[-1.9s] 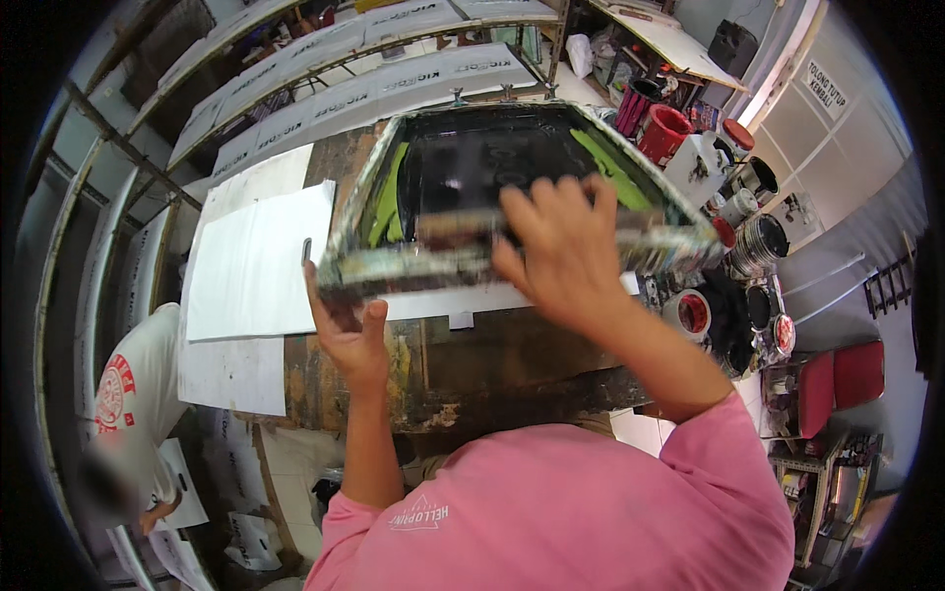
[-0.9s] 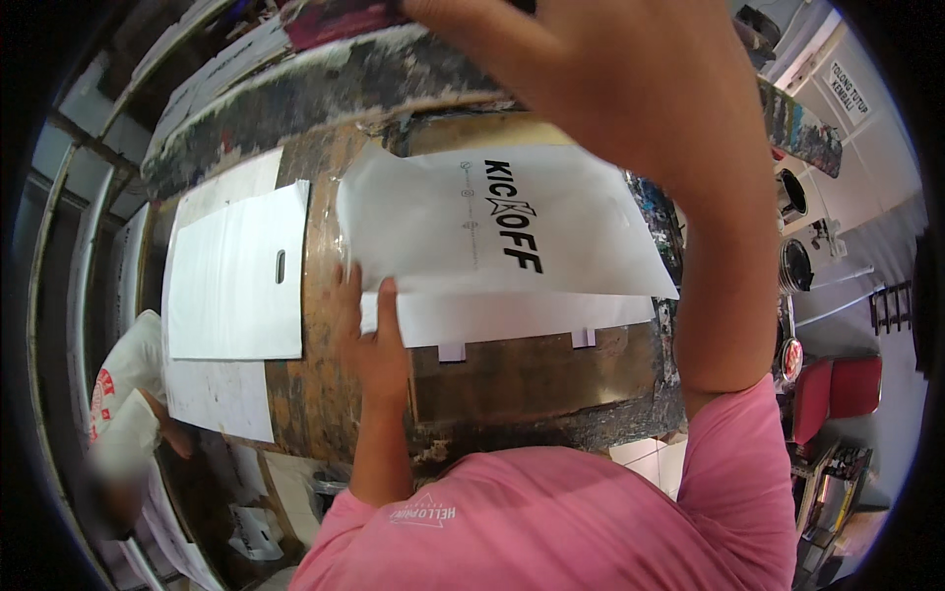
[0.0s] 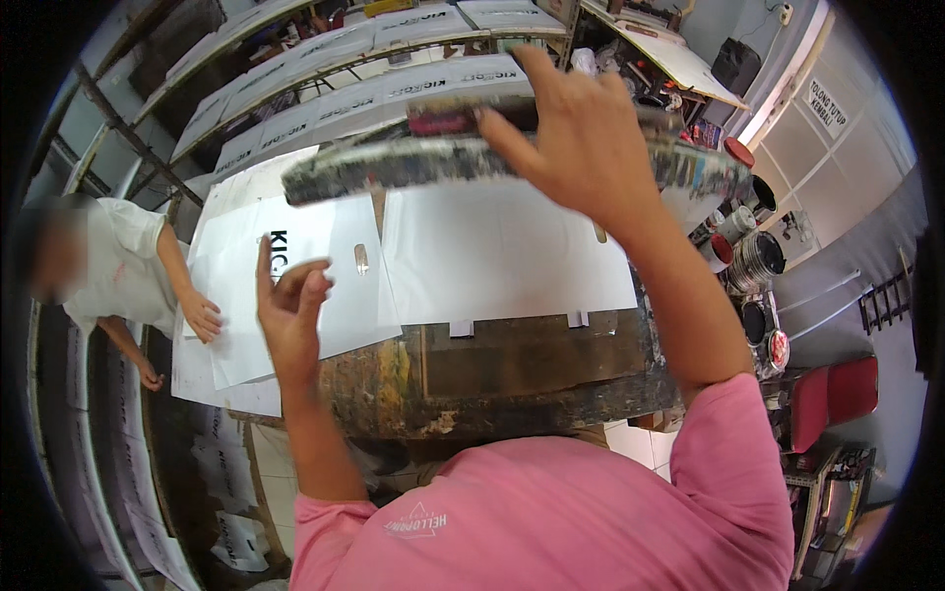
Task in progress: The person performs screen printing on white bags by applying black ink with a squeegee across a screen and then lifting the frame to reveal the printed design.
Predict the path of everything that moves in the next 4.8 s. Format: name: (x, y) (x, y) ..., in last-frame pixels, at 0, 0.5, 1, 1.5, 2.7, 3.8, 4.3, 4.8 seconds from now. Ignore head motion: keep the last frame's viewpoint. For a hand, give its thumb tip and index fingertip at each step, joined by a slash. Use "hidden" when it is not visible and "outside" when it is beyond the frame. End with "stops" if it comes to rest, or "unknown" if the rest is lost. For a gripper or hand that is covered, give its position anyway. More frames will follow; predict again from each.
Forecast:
ink-stained screen printing frame: (509, 151) (505, 234) (505, 242) (505, 242) (493, 142) (504, 134) stops
wooden squeegee: (539, 115) (520, 270) (491, 148) (512, 272) (507, 91) (519, 78) stops
left hand: (319, 284)/(273, 246) (435, 379)/(389, 337) (440, 392)/(391, 358) (432, 385)/(386, 367) (466, 345)/(408, 309) (398, 311)/(365, 288) (390, 301)/(375, 291) (390, 284)/(375, 284)
right hand: (486, 119)/(517, 55) (514, 284)/(501, 259) (472, 152)/(472, 139) (497, 293)/(492, 262) (470, 92)/(516, 93) (470, 65)/(512, 89) (473, 69)/(518, 91) (460, 73)/(498, 54)

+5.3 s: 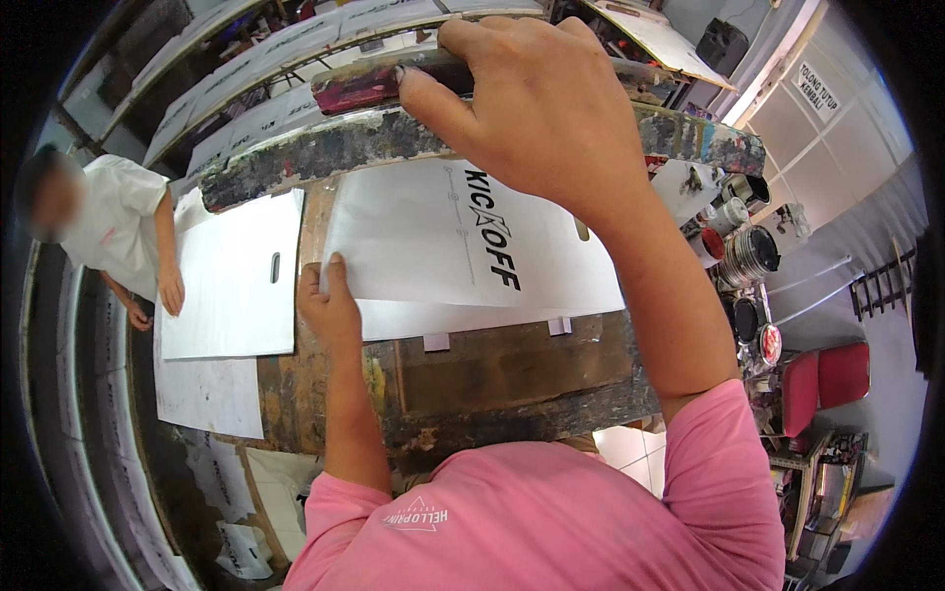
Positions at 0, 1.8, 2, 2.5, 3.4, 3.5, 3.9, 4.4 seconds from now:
ink-stained screen printing frame: (475, 133) (478, 128) (485, 162) (481, 232) (474, 225) (474, 225) (480, 193) (473, 120)
wooden squeegee: (484, 77) (491, 85) (496, 143) (501, 349) (472, 201) (493, 271) (514, 244) (501, 55)
white plastic bag: (470, 239) (237, 293) (107, 312) (107, 312) (107, 312) (107, 312) (107, 312) hidden
white plastic bag: (465, 318) (465, 318) (465, 318) (465, 318) (465, 318) (465, 318) (465, 318) (478, 241)
left hand: (333, 254)/(333, 261) (352, 326)/(321, 302) (315, 298)/(259, 255) (416, 390)/(364, 351) (418, 395)/(366, 356) (416, 391)/(368, 355) (361, 331)/(285, 296) (374, 314)/(349, 302)
right hand: (410, 72)/(477, 79) (425, 103)/(473, 69) (425, 164)/(473, 87) (484, 374)/(483, 343) (449, 217)/(462, 205) (467, 284)/(479, 267) (482, 271)/(494, 229) (436, 50)/(490, 45)

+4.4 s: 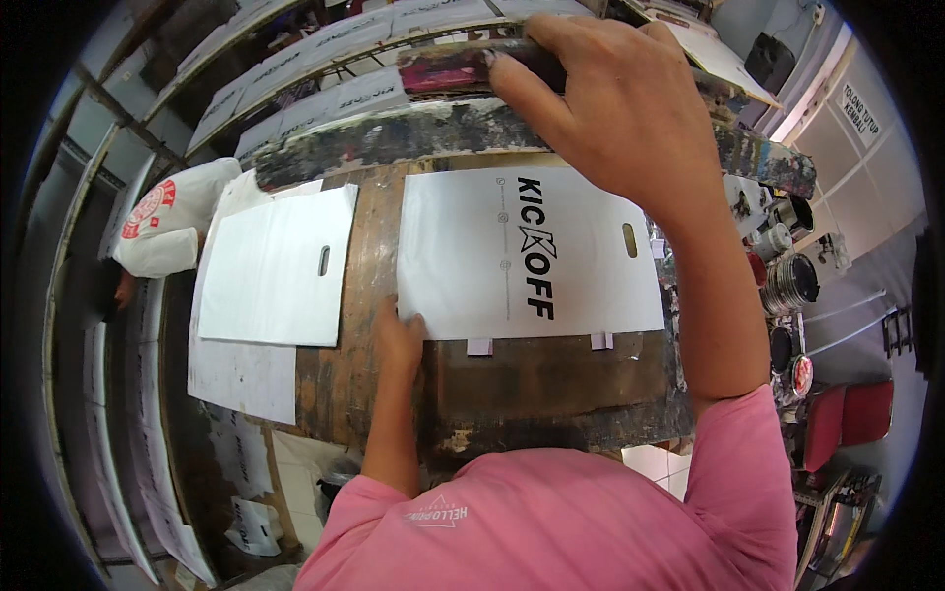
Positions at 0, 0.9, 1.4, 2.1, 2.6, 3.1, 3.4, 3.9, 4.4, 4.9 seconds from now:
ink-stained screen printing frame: (532, 130) (538, 124) (530, 106) (534, 238) (525, 247) (525, 247) (525, 247) (533, 237) (526, 157) (487, 99)
wooden squeegee: (569, 74) (575, 86) (485, 66) (565, 309) (513, 132) (533, 226) (547, 338) (552, 340) (543, 134) (542, 114)
white plastic bag: (529, 251) (522, 250) (354, 278) (185, 253) (185, 253) (185, 253) (185, 253) hidden hidden hidden
white plastic bag: hidden (407, 259) (407, 259) (407, 259) (407, 259) (407, 259) (407, 259) (465, 260) (526, 262) (524, 247)
left hand: (418, 313)/(394, 299) (359, 266)/(365, 269) (225, 326)/(231, 333) (447, 380)/(408, 341) (457, 402)/(414, 359) (461, 397)/(407, 342) (458, 391)/(410, 345) (442, 369)/(397, 331) (418, 314)/(378, 292) (407, 270)/(404, 276)
right hand: (505, 64)/(557, 61) (499, 40)/(562, 84) (495, 34)/(570, 87) (557, 319)/(541, 289) (508, 143)/(503, 127) (517, 237)/(519, 214) (525, 351)/(529, 322) (522, 361)/(534, 334) (503, 132)/(553, 132) (492, 57)/(568, 104)

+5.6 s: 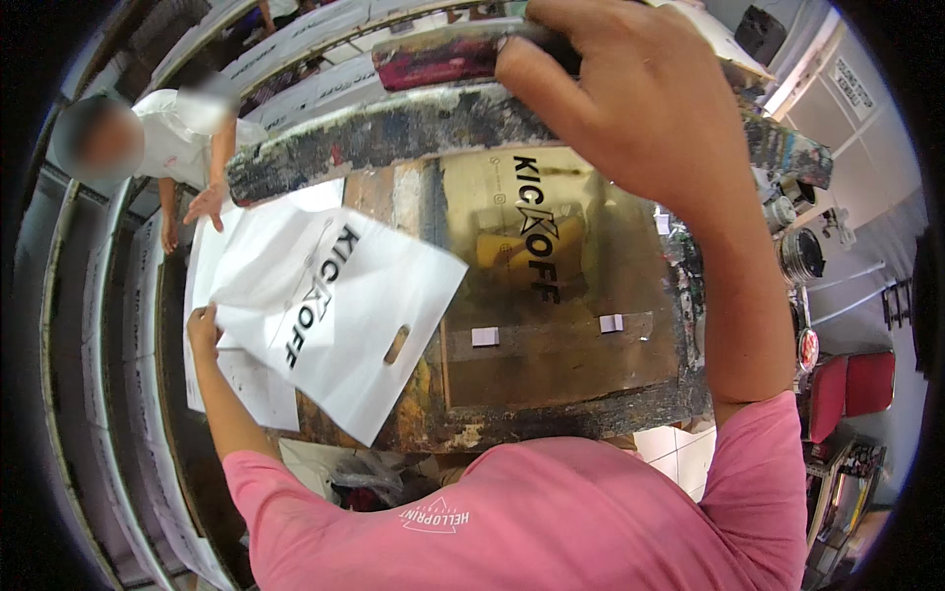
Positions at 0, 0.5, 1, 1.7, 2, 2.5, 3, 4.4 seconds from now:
ink-stained screen printing frame: (517, 115) (553, 128) (539, 119) (530, 96) (533, 73) (541, 82) (540, 75) (501, 66)
wooden squeegee: (554, 53) (582, 67) (567, 65) (543, 29) (535, 11) (529, 19) (534, 22) hidden
white plastic bag: (332, 307) (293, 282) (151, 220) (151, 220) (151, 220) (151, 220) (151, 220) hidden
stack of white plastic bags: (222, 244) (222, 244) (222, 244) (222, 244) (247, 284) (219, 304) (218, 305) (512, 222)
left hand: (213, 304)/(214, 309) (189, 324)/(181, 335) (456, 389)/(438, 377) (341, 253)/(315, 239) (341, 251)/(316, 227) (348, 242)/(314, 239) (336, 237)/(328, 240) (630, 190)/(621, 166)
right hand: (515, 40)/(572, 58) (504, 67)/(549, 60) (507, 69)/(556, 65) (514, 24)/(548, 8) (513, 9)/outside (531, 16)/outside (538, 19)/outside outside/(570, 41)

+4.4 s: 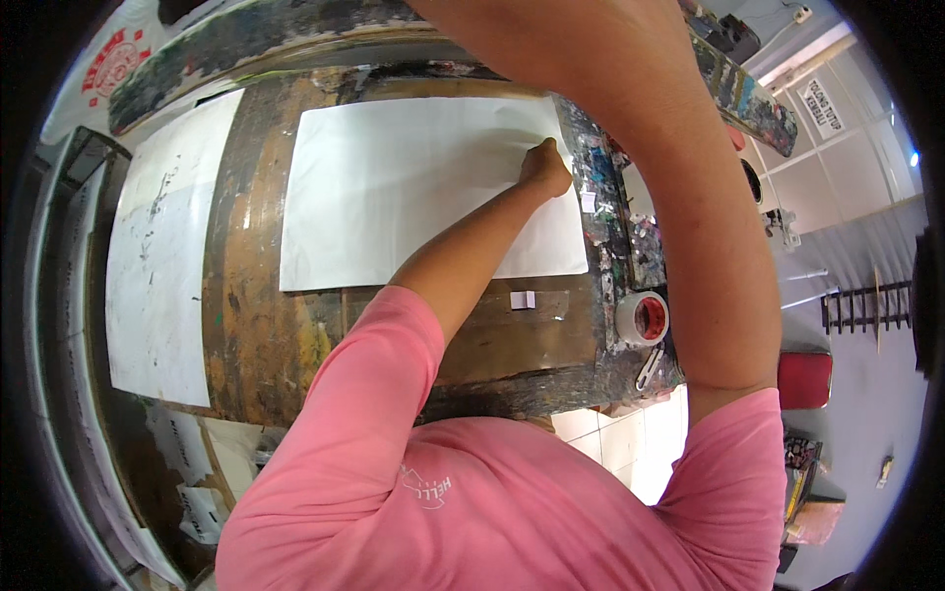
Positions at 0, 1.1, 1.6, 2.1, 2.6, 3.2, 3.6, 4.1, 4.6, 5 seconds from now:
ink-stained screen printing frame: (428, 22) (297, 21) (350, 20) (414, 50) (421, 36) (451, 71) (455, 192) (444, 199) stops
wooden squeegee: hidden hidden hidden hidden hidden (460, 34) (462, 304) (450, 254) (441, 116) (458, 221)
stack of white plastic bags: (428, 189) (459, 200) (455, 201) (441, 207) (441, 204) (305, 215) stops
white plastic bag: hidden (456, 202) (453, 202) (442, 209) (439, 208) (453, 269) stops
left hand: (559, 165)/(553, 141) (433, 144)/(419, 91) (423, 136)/(398, 91) (297, 253)/(288, 250) (314, 209)/(293, 211) (233, 213)/(206, 174) (356, 351)/(318, 317) (366, 379)/(316, 333) (370, 385)/(310, 330) (361, 361)/(297, 313)
right hand: outside outside outside/(500, 1) outside outside (392, 5)/(465, 37) (435, 321)/(444, 297) (431, 283)/(423, 242) (414, 127)/(423, 110) (429, 227)/(450, 218)

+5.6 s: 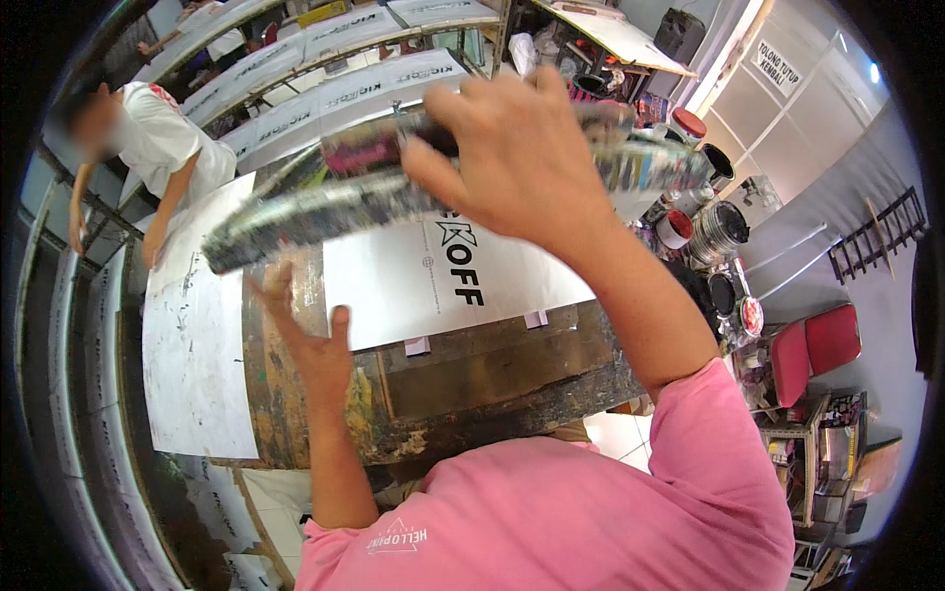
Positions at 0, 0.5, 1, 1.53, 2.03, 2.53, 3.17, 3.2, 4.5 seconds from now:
ink-stained screen printing frame: (450, 177) (413, 82) (408, 89) (432, 102) (426, 117) (459, 198) (454, 249) stops
wooden squeegee: (472, 136) (374, 39) (382, 48) (383, 67) (387, 81) (469, 192) (447, 155) (446, 151) (479, 313)
white plastic bag: (450, 273) (455, 229) (451, 216) (264, 311) (134, 212) (134, 212) (134, 212) (134, 212) hidden
left hand: (357, 310)/(282, 274) (431, 359)/(365, 323) (323, 296)/(297, 278) (192, 333)/(172, 319) (543, 357)/(526, 293) (313, 316)/(280, 274) (413, 409)/(351, 368) (413, 410)/(351, 369) (401, 402)/(342, 365)
right hand: (414, 155)/(452, 128) (395, 18)/(472, 61) (409, 23)/(481, 71) (388, 48)/(446, 79) (380, 49)/(450, 74) (431, 205)/(452, 143) (435, 171)/(422, 152) (433, 164)/(421, 146) (454, 334)/(455, 308)

